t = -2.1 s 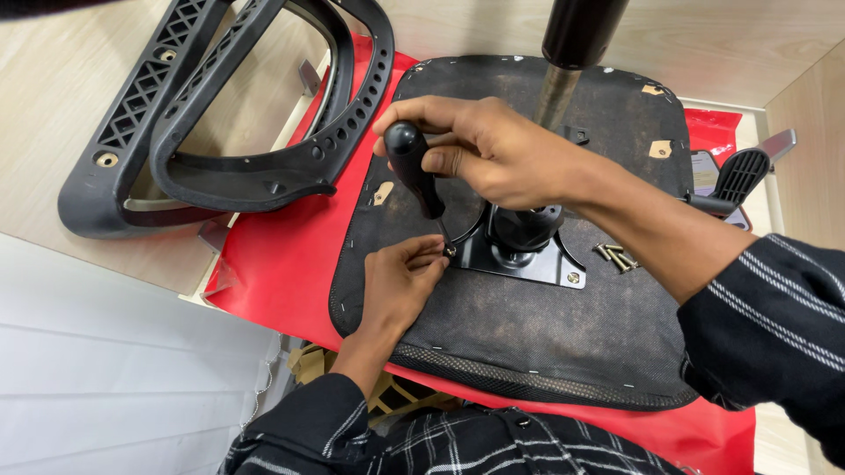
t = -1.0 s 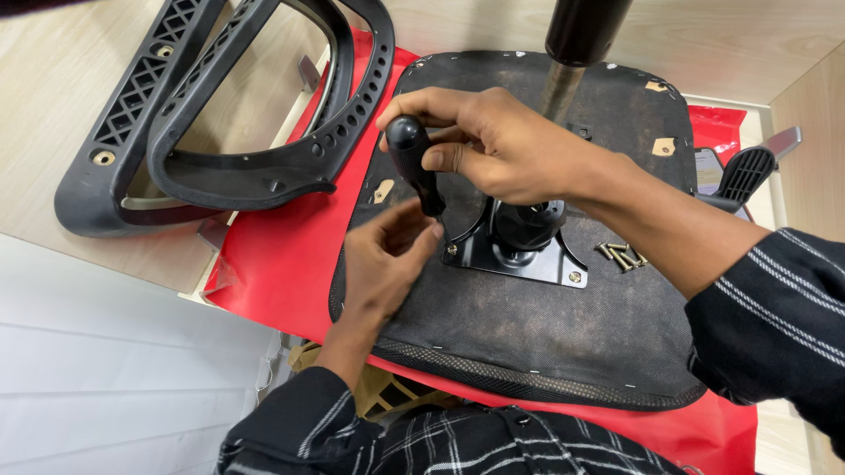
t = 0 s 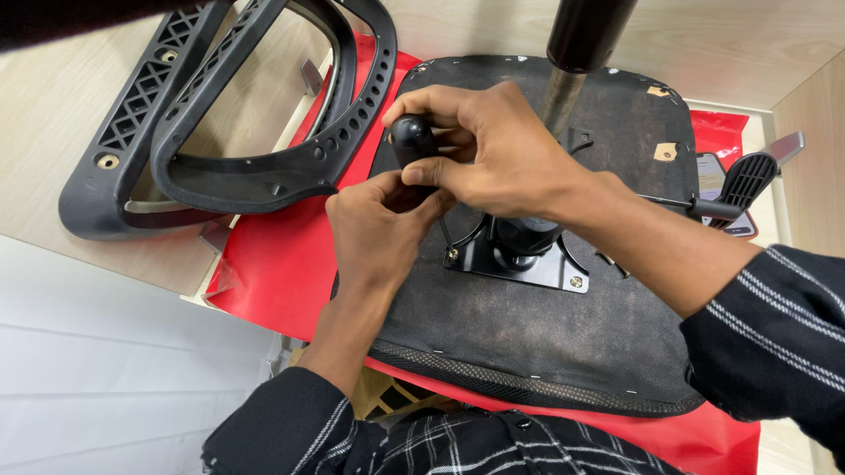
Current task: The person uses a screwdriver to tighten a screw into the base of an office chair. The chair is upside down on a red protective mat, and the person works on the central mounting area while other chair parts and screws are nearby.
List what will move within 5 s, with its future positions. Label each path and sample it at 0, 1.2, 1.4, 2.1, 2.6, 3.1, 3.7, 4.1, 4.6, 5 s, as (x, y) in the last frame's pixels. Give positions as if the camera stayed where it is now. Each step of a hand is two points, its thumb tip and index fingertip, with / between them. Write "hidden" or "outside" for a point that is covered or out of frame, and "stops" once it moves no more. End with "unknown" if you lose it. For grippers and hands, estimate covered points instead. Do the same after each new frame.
left hand: (450, 188)/(430, 184) (456, 185)/(437, 197) (456, 187)/(432, 207) (455, 185)/(438, 191) (449, 191)/(440, 195) (460, 192)/(438, 206) (449, 191)/(429, 213) (456, 188)/(434, 204) (448, 184)/(431, 193) (452, 185)/(437, 189)
right hand: (409, 177)/(391, 120) (423, 173)/(370, 124) (419, 172)/(389, 143) (435, 162)/(379, 123) (415, 179)/(398, 125) (423, 180)/(383, 145) (418, 172)/(377, 125) (421, 166)/(388, 135) (412, 172)/(401, 118) (415, 166)/(389, 135)

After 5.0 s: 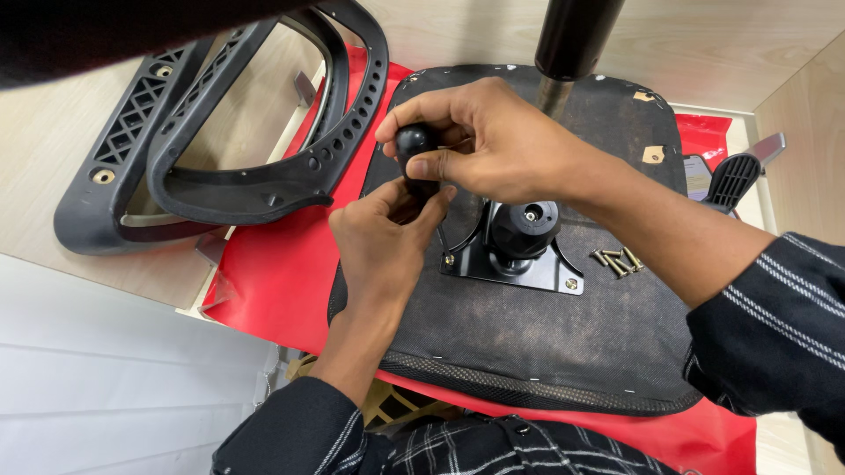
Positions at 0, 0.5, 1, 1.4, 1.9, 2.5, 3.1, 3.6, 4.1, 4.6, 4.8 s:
left hand: (449, 190)/(434, 194) (449, 190)/(435, 203) (453, 194)/(437, 203) (449, 186)/(436, 193) (456, 190)/(438, 186) (454, 193)/(445, 193) (447, 193)/(435, 201) (454, 200)/(438, 212) (449, 197)/(440, 197) (454, 196)/(436, 205) (459, 195)/(441, 204)
right hand: (412, 172)/(385, 142) (410, 179)/(386, 140) (417, 176)/(385, 143) (413, 174)/(394, 129) (426, 173)/(394, 137) (432, 176)/(381, 135) (413, 178)/(402, 125) (426, 174)/(385, 143) (415, 190)/(390, 143) (422, 192)/(389, 153) (426, 186)/(386, 154)

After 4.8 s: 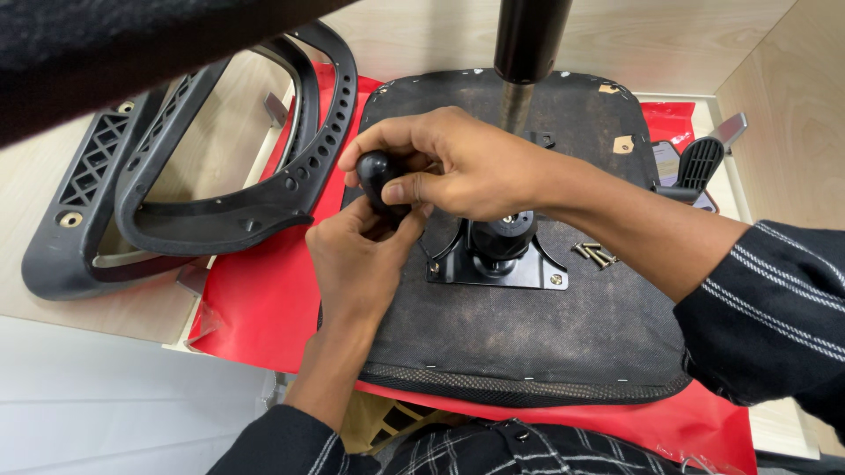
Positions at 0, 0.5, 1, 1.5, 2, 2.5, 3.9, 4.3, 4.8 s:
black-handled screwdriver: (395, 210) (407, 196) (397, 203) (395, 204) (396, 208) (398, 209) (393, 212) (392, 211) (397, 216)
left hand: (424, 201)/(409, 211) (427, 243)/(417, 221) (427, 259)/(429, 248) stops
right hand: (389, 195)/(347, 167) (404, 175)/(354, 151) (397, 186)/(343, 158) (391, 191)/(342, 163) (398, 190)/(343, 173) (402, 197)/(353, 179) (396, 207)/(342, 190) (394, 206)/(344, 186) (405, 218)/(354, 200)

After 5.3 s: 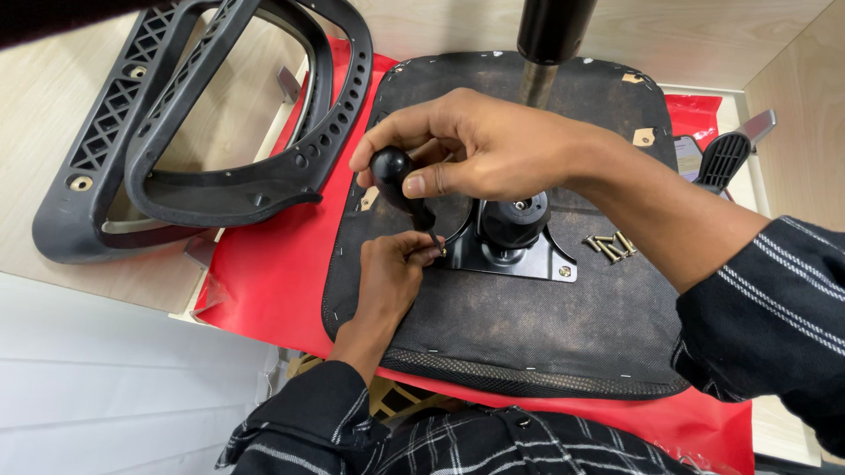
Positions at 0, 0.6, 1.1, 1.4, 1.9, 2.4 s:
black-handled screwdriver: (409, 198) (414, 196) (410, 195) (409, 194) (413, 216) (412, 213)
right hand: (409, 191)/(361, 172) (413, 196)/(366, 173) (417, 190)/(361, 167) (411, 182)/(361, 156) (415, 227)/(371, 196) (416, 224)/(367, 194)

